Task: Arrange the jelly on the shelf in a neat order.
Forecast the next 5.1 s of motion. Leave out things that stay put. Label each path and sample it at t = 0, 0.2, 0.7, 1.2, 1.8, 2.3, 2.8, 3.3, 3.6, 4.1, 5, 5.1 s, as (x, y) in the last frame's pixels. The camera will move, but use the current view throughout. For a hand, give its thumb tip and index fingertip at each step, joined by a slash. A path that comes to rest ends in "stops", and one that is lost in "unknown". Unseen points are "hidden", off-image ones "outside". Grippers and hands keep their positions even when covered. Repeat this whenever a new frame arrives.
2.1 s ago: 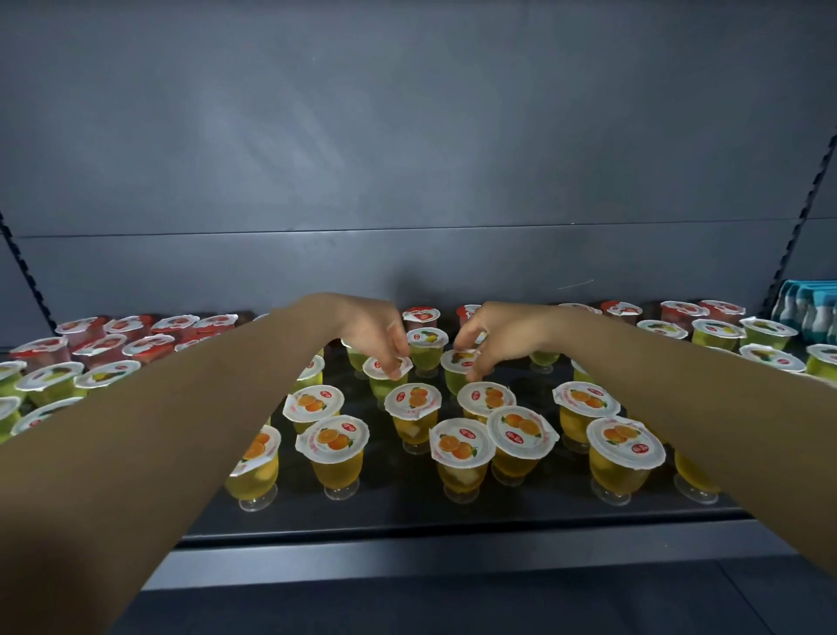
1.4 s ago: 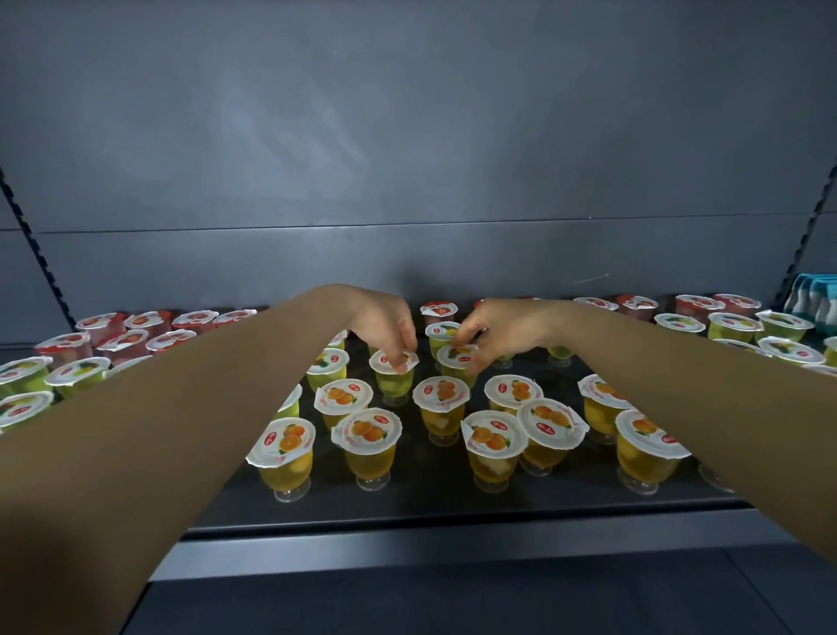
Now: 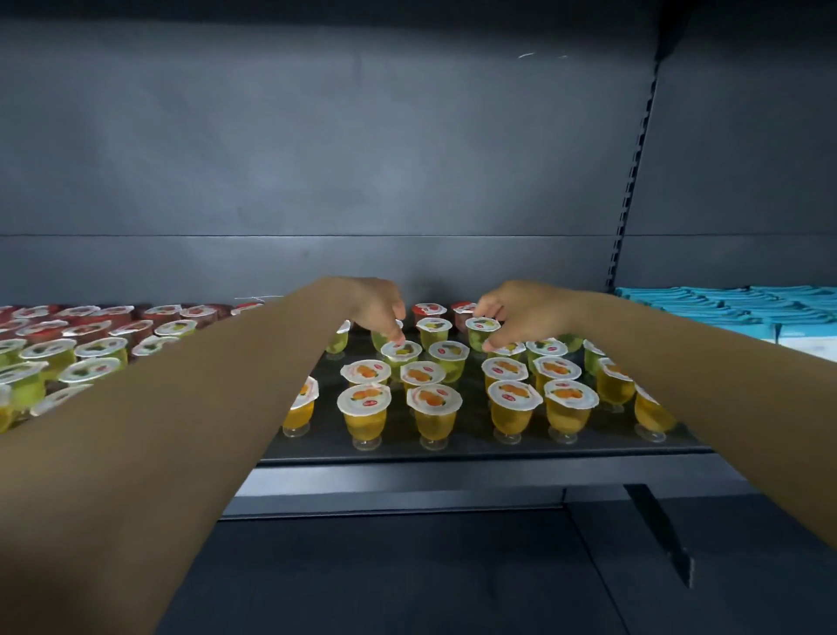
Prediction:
green jelly cup: (402, 356) (402, 356) (399, 355) (346, 352) (329, 353) (327, 351) hidden hidden hidden hidden hidden hidden
green jelly cup: (449, 357) (449, 357) (446, 355) (400, 351) (382, 351) stops
green jelly cup: (507, 351) (507, 351) (507, 351) (507, 351) (507, 351) (507, 351) (507, 351) (507, 351) (507, 351) (508, 351) (448, 350) (445, 350)
green jelly cup: (547, 351) (547, 351) (547, 351) (547, 351) (547, 351) (547, 351) (547, 351) (547, 351) (547, 351) (545, 350) (498, 348) (493, 348)
left hand: (409, 335)/(406, 314) (414, 339)/(411, 321) (413, 355)/(422, 344) (358, 348)/(369, 335) (340, 351)/(354, 337) (370, 316)/(369, 306) (484, 327)/(468, 305) (525, 326)/(508, 306) (529, 338)/(517, 321) (519, 347)/(515, 339) (454, 345)/(455, 333) (451, 346)/(453, 334)
right hand: (479, 343)/(469, 317) (462, 346)/(452, 317) (451, 356)/(436, 343) (402, 351)/(394, 332) (385, 354)/(375, 336) (425, 316)/(420, 298) (567, 326)/(547, 293) (624, 343)/(601, 309) (580, 344)/(554, 317) (560, 354)/(532, 334) (507, 346)/(488, 329) (501, 347)/(484, 330)

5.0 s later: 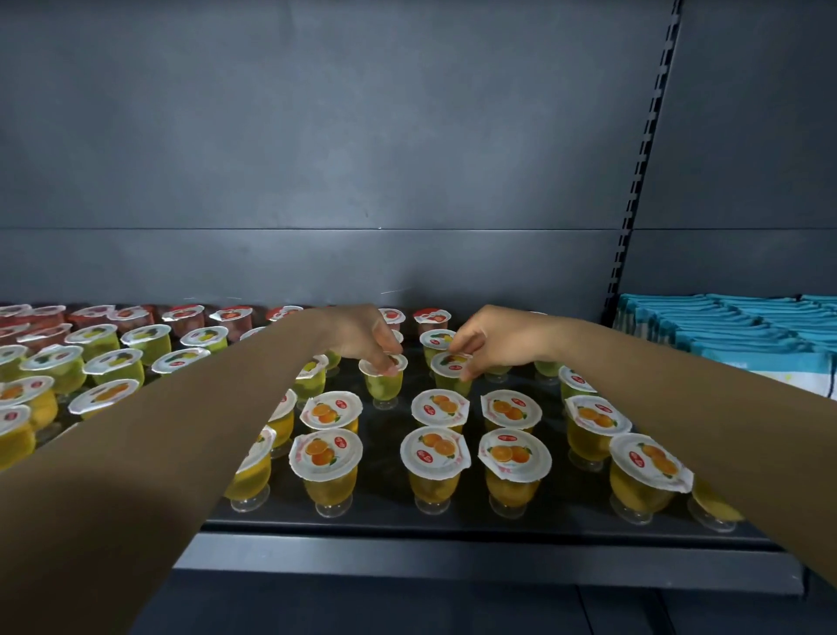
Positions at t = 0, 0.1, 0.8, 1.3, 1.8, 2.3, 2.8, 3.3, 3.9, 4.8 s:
green jelly cup: (579, 384) (579, 384) (579, 384) (579, 384) (579, 384) (588, 383) (589, 382) (543, 382) (525, 379) (522, 378)
green jelly cup: (647, 385) (647, 385) (647, 385) (647, 385) (647, 385) (646, 383) (641, 381) (609, 379) (581, 377) (583, 376)
left hand: (394, 367)/(403, 349) (390, 367)/(400, 351) (400, 358)/(402, 342) (482, 343)/(480, 299) (601, 342)/(574, 326) (598, 383)/(584, 361) (601, 386)/(585, 364) (558, 374)/(540, 361) (534, 375)/(521, 357) (526, 372)/(516, 354)
right hand: (458, 372)/(442, 347) (450, 372)/(436, 348) (456, 363)/(445, 344) (594, 362)/(577, 305) (685, 355)/(661, 320) (669, 391)/(622, 364) (656, 386)/(621, 369) (613, 380)/(586, 365) (586, 379)/(559, 357) (582, 374)/(563, 363)

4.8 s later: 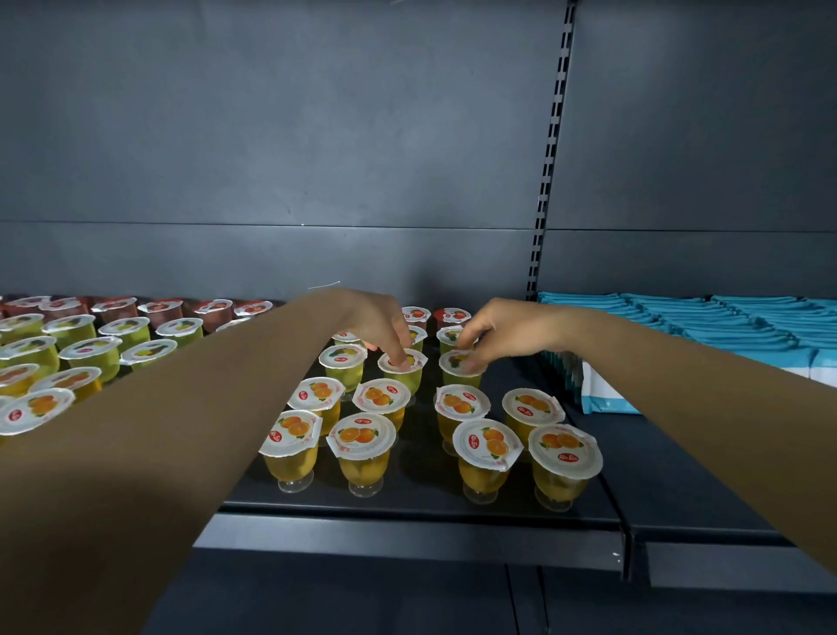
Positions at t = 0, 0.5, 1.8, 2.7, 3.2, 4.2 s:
green jelly cup: (403, 368) (352, 385) hidden hidden hidden hidden
green jelly cup: (462, 367) (410, 392) hidden hidden hidden hidden
left hand: (413, 363)/(414, 346) (257, 347)/(283, 295) outside outside outside outside
right hand: (460, 365)/(452, 355) (334, 362)/(354, 307) outside outside outside outside

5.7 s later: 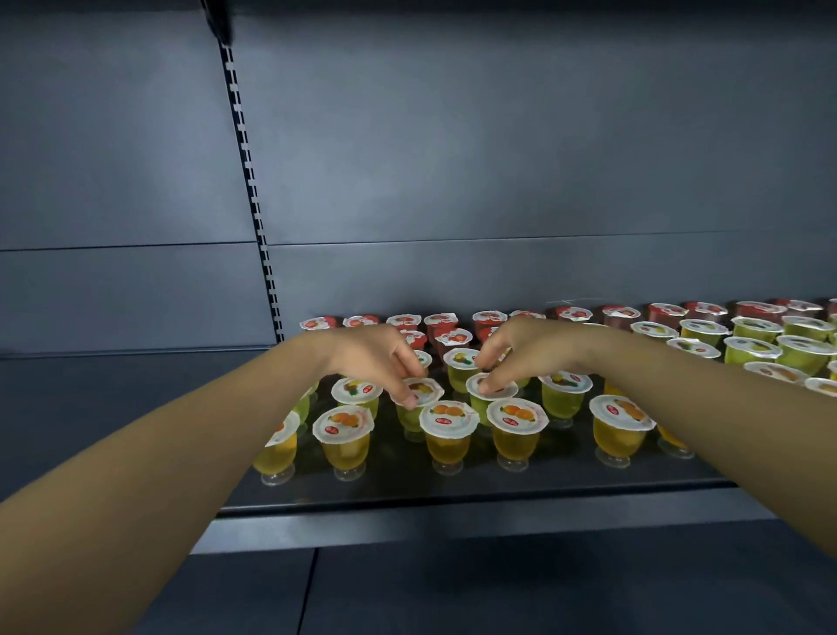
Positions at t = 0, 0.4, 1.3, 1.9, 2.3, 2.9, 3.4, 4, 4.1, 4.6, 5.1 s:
green jelly cup: (492, 393) (487, 392) (474, 392) stops
green jelly cup: (565, 390) (565, 390) (565, 390) (565, 390) (565, 390) (565, 390) (565, 390) (551, 390) (548, 389) (537, 391) (538, 391)
orange jelly cup: hidden hidden hidden (629, 386) (629, 386) (629, 386) (629, 386) (622, 384) (618, 383) (605, 385) (607, 383)
left hand: (421, 400)/(432, 386) (420, 400)/(426, 380) (414, 398)/(423, 374) (475, 332)/(457, 305) (610, 393)/(559, 346) (647, 386)/(614, 335) (580, 380)/(564, 352) (558, 390)/(553, 369) (554, 391)/(549, 368) (545, 390)/(537, 367) (552, 387)/(540, 365)
right hand: (476, 384)/(474, 372) (472, 392)/(482, 389) (462, 391)/(462, 385) (559, 334)/(559, 306) (740, 398)/(714, 351) (806, 370)/(764, 326) (642, 376)/(610, 347) (632, 387)/(603, 365) (625, 385)/(600, 365) (619, 385)/(589, 363) (622, 381)/(603, 362)

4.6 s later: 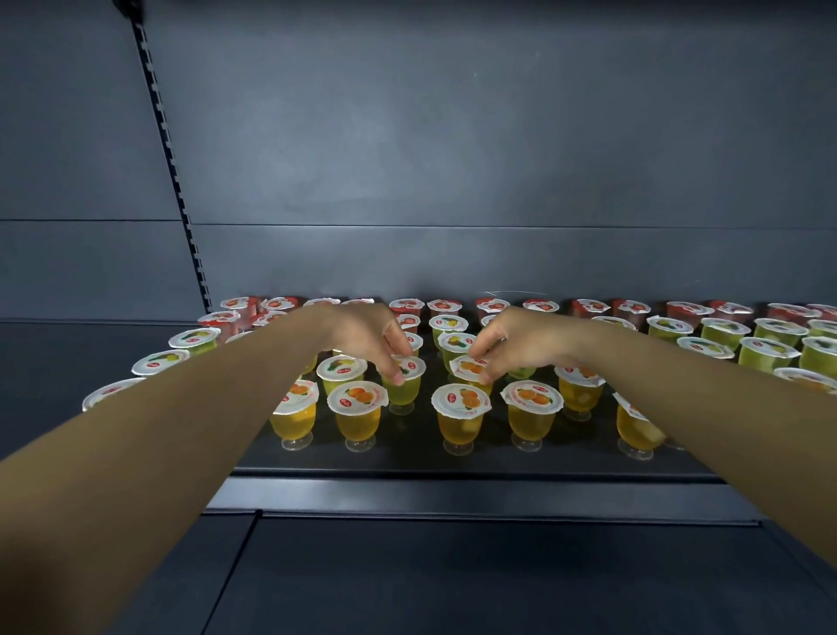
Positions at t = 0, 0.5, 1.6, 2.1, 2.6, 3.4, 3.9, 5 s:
orange jelly cup: (579, 386) (579, 386) (579, 386) (585, 381) (585, 383) (574, 382) (571, 381) (545, 378)
orange jelly cup: (648, 376) (648, 376) (648, 376) (650, 378) (638, 377) (636, 378) (626, 374) (596, 374)
left hand: (407, 376)/(416, 354) (411, 373)/(417, 352) (664, 372)/(635, 325) (594, 380)/(588, 352) (595, 384)/(589, 366) (587, 379)/(578, 362) (585, 379)/(573, 364) (561, 373)/(540, 370)
right hand: (478, 375)/(464, 353) (481, 372)/(478, 352) (820, 369)/(770, 327) (638, 367)/(616, 351) (634, 373)/(617, 361) (634, 372)/(632, 375) (618, 376)/(626, 376) (589, 373)/(597, 369)

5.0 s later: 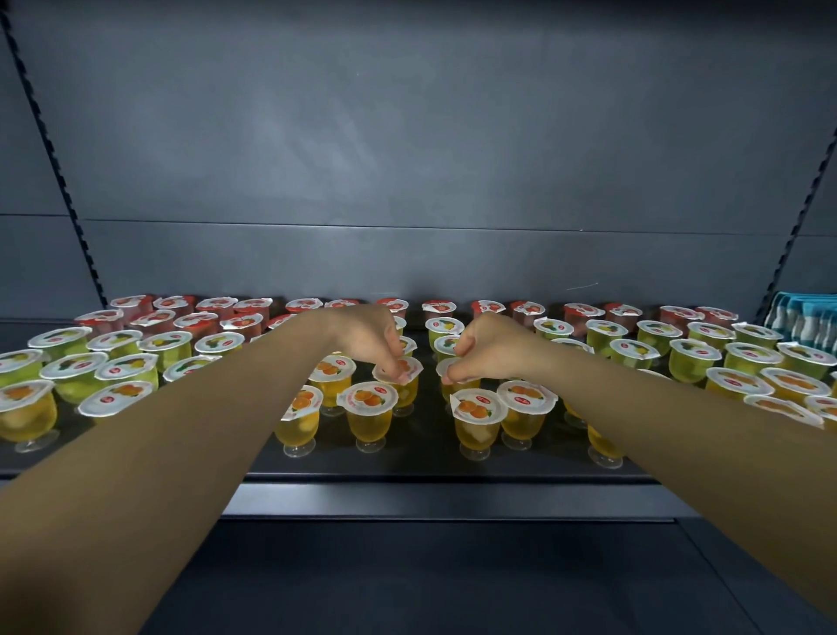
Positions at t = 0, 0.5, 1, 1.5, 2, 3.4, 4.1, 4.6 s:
orange jelly cup: (584, 388) (584, 388) (584, 388) (583, 381) (576, 384) (550, 385) (540, 377) (540, 379)
orange jelly cup: (650, 389) (650, 389) (650, 389) (651, 387) (639, 383) (612, 382) (586, 377) (585, 377)
left hand: (412, 373)/(401, 371) (449, 347)/(428, 335) (637, 347)/(600, 308) (612, 371)/(576, 372) (614, 378)/(583, 377) (572, 377)/(553, 364) (553, 373)/(533, 377) (549, 376)/(524, 380)
right hand: (443, 374)/(461, 370) (507, 335)/(521, 334) (742, 339)/(711, 297) (645, 373)/(641, 361) (631, 386)/(625, 377) (603, 377)/(611, 375) (585, 377)/(587, 367) (584, 379)/(587, 366)

